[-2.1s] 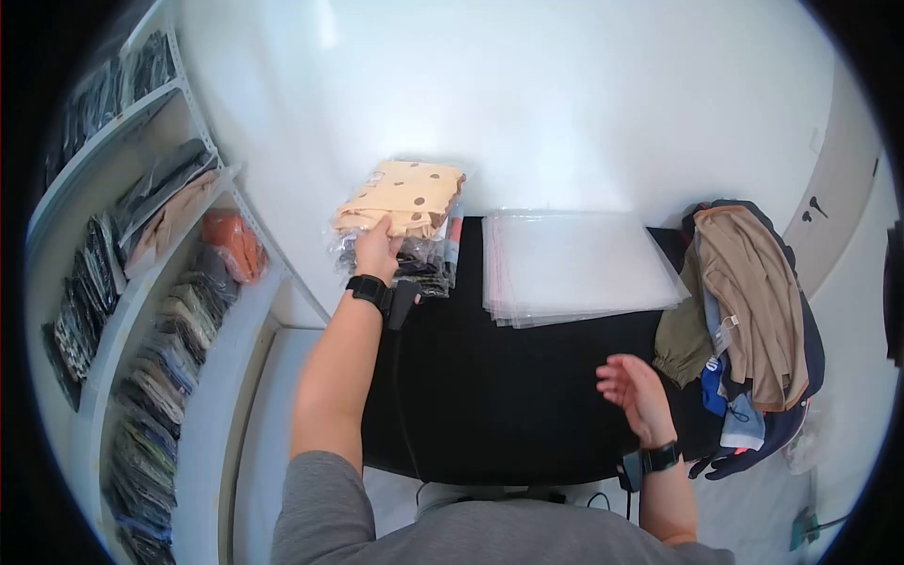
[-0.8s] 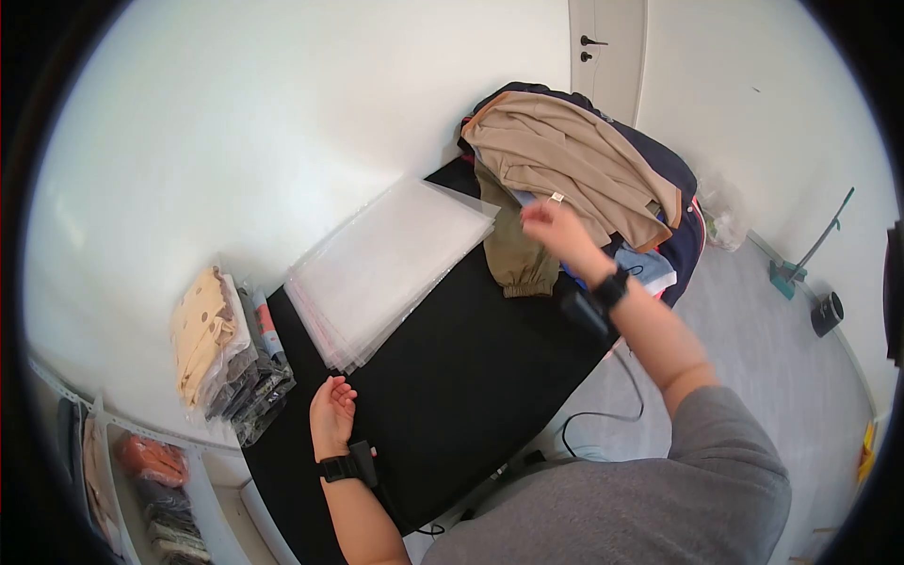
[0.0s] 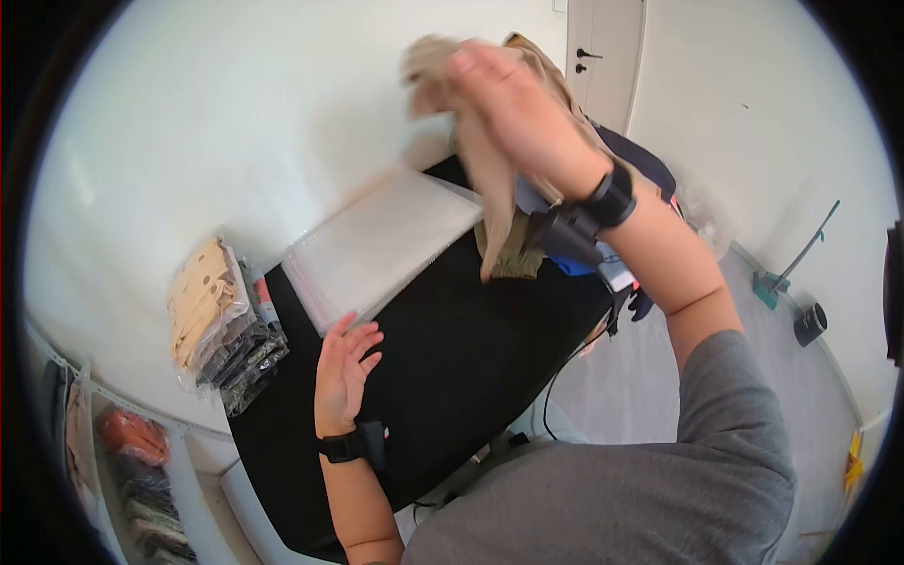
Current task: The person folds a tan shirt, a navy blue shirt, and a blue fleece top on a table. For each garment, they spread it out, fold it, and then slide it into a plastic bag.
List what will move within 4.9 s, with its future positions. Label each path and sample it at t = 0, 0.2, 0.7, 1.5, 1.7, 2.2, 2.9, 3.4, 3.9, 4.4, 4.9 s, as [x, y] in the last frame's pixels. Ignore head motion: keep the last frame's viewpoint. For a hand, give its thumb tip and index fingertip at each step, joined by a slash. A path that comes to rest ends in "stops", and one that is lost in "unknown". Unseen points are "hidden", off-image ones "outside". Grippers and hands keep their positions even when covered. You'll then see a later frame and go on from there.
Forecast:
tan long-sleeve shirt: [497, 148] [475, 289] [459, 371] [342, 336] [352, 421] [418, 354] [472, 313] [443, 327] [430, 333] [424, 339] [422, 345]
left hand: [339, 334]/[356, 318] [314, 381]/[340, 348] [357, 422]/[360, 407] unknown
right hand: [451, 64]/[425, 78] [439, 441]/[376, 402] [465, 278]/[462, 264] outside [607, 431]/[545, 368] [589, 254]/[569, 262] [578, 274]/[579, 262] [577, 274]/[577, 262] [584, 286]/[576, 260] [586, 282]/[580, 259] [481, 421]/[451, 420]

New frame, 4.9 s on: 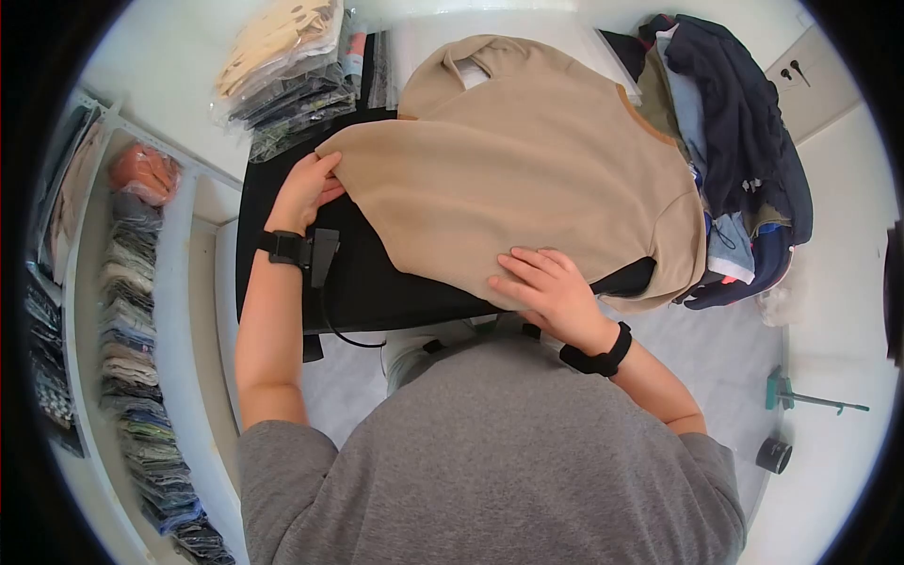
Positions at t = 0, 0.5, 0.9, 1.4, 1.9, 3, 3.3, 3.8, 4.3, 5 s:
tan long-sleeve shirt: [516, 177] [456, 213] [458, 205] [443, 198] [457, 200] [449, 200] [449, 198] [467, 197] [472, 196] [485, 221]
left hand: [342, 151]/[343, 158] [261, 134]/[269, 141] [283, 169]/[280, 160] [304, 174]/[298, 154] [303, 173]/[298, 158] [302, 172]/[293, 164] [302, 172]/[295, 167] [303, 172]/[295, 166] [271, 186]/[274, 177] [326, 291]/[325, 265]
right hand: [526, 295]/[499, 275] [468, 376]/[434, 351] [500, 120]/[483, 108] [446, 21]/[445, 23] [509, 61]/[522, 59] [466, 19]/[471, 10] [465, 1]/[464, 2] [536, 71]/[536, 59] [577, 75]/[578, 75] [547, 84]/[553, 60]

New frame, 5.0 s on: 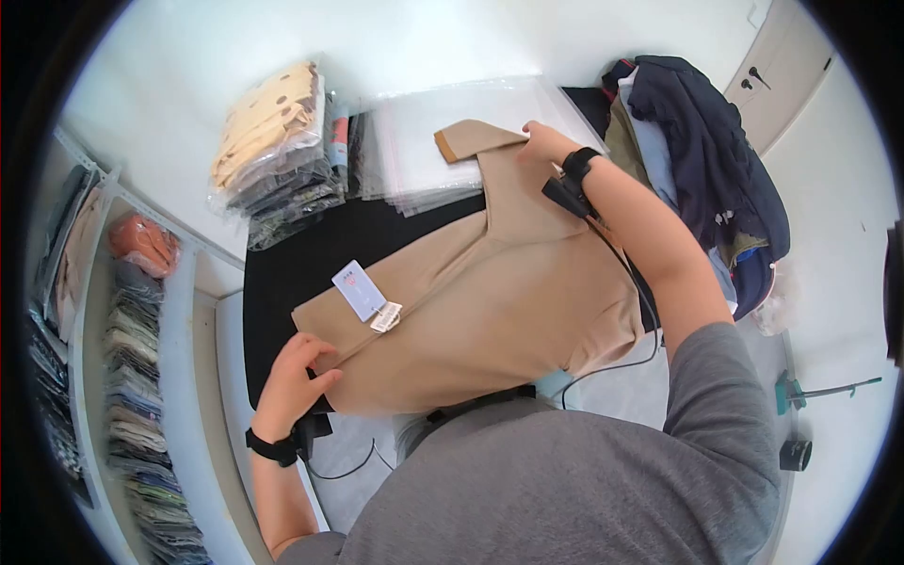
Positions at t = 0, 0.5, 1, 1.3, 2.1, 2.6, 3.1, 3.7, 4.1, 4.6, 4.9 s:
tan long-sleeve shirt: [473, 304] [483, 299] [484, 300] [502, 268] [480, 304] [463, 310] [472, 309] [474, 311] [462, 273] [470, 292] [470, 292]
left hand: [335, 379]/[332, 355] [397, 332]/[399, 311] [437, 313]/[424, 243] [483, 297]/[478, 240] [327, 323]/[324, 296] [315, 325]/[301, 302] [315, 324]/[301, 307] [313, 322]/[300, 316] [282, 256]/[269, 252] [290, 275]/[274, 266] [302, 389]/[303, 387]
right hand: [520, 159]/[523, 131] [516, 149]/[507, 137] [500, 162]/[491, 130] [542, 329]/[495, 285] [576, 202]/[553, 191] [560, 187]/[564, 193] [562, 190]/[566, 187] [560, 198]/[562, 182] [573, 145]/[578, 132] [590, 171]/[591, 147] [646, 343]/[649, 339]

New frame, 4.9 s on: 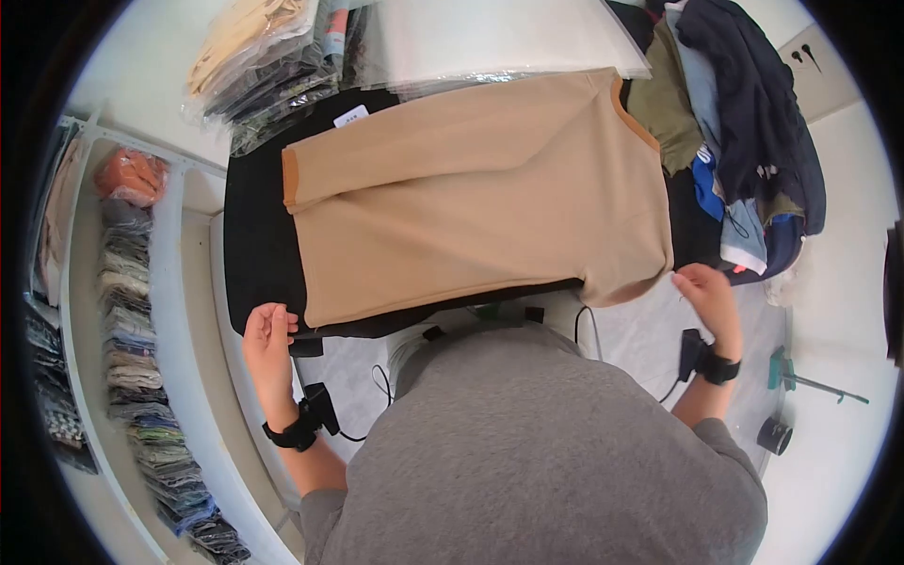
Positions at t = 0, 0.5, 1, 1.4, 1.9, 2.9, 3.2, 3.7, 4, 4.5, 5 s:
tan long-sleeve shirt: [480, 198] [482, 192] [484, 164] [469, 168] [493, 162] [502, 151] [487, 156] [469, 157] [480, 158] [485, 148] [503, 147]
left hand: [282, 308]/[283, 306] [327, 325]/[325, 312] [290, 243]/[289, 243] [308, 228]/[296, 224] [404, 219]/[405, 192] [386, 90]/[387, 83] [316, 268]/[316, 222] [305, 233]/[299, 224] [298, 230]/[290, 223] [506, 75]/[523, 55] [542, 86]/[499, 76]
right hand: [673, 284]/[676, 279] [692, 289]/[674, 272] [714, 166]/[691, 164] [654, 147]/[632, 143] [644, 257]/[651, 260] [659, 176]/[655, 181] [656, 177]/[667, 188] [639, 156]/[642, 149] [641, 152]/[642, 148] [651, 177]/[653, 173] [651, 180]/[656, 174]

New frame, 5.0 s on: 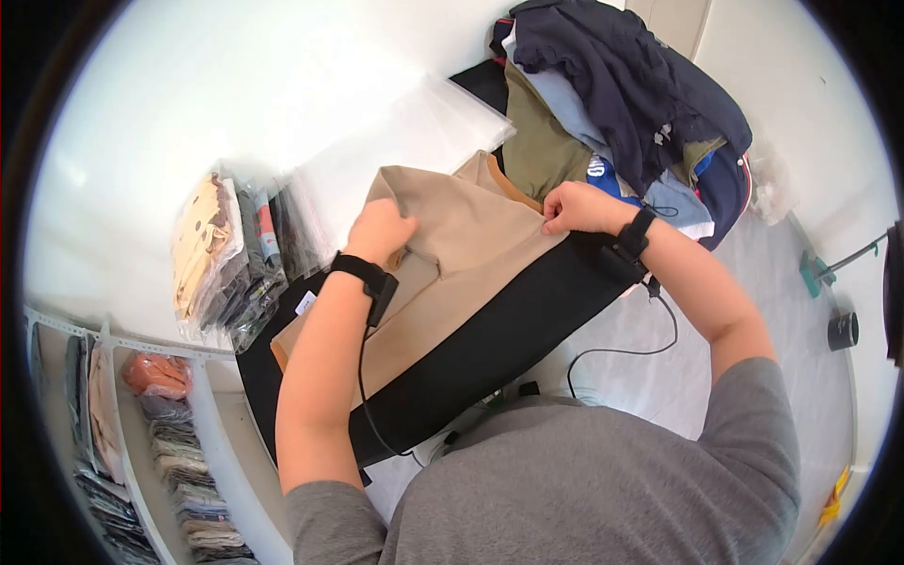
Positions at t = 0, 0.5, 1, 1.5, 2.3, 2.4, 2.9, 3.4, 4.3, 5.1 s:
tan long-sleeve shirt: [431, 268] [417, 273] [417, 295] [408, 300] [400, 306] [388, 312] [394, 308] [390, 309] [392, 301] [418, 278]
left hand: [421, 213]/[391, 220] [366, 228]/[355, 220] [287, 381]/[287, 371] [287, 390]/[286, 389] [306, 405]/[310, 401] [292, 404]/[295, 395] [288, 377]/[288, 385] [302, 367]/[302, 374] [287, 345]/[289, 326] [328, 322]/[324, 309]
right hand: [548, 233]/[554, 223] [547, 233]/[555, 223] [548, 235]/[556, 224] [545, 235]/[556, 223] [555, 241]/[553, 224] [539, 234]/[521, 213] unknown

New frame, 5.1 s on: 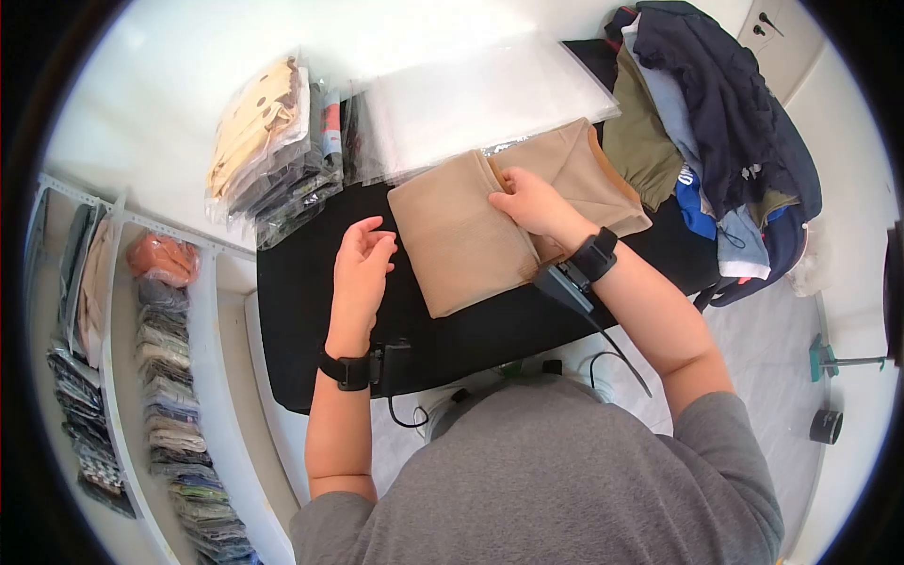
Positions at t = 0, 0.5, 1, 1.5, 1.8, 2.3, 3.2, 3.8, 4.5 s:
tan long-sleeve shirt: [494, 219] [508, 205] [452, 275] [504, 247] [533, 232] [525, 233] [525, 236] [530, 232] [533, 253]
left hand: [390, 235]/[386, 221] [430, 217]/[443, 218] [370, 287]/[382, 271] [436, 247]/[448, 225] [532, 253]/[534, 213] [542, 269]/[532, 219] [462, 219]/[472, 220] [499, 211]/[499, 201] [467, 309]/[498, 295]
right hand: [488, 197]/[492, 187] [490, 308]/[488, 234] [466, 343]/[446, 285] [501, 294]/[488, 270] [554, 259]/[529, 245] [576, 313]/[552, 313] [567, 312]/[562, 284] [567, 292]/[564, 301] [602, 213]/[560, 227]

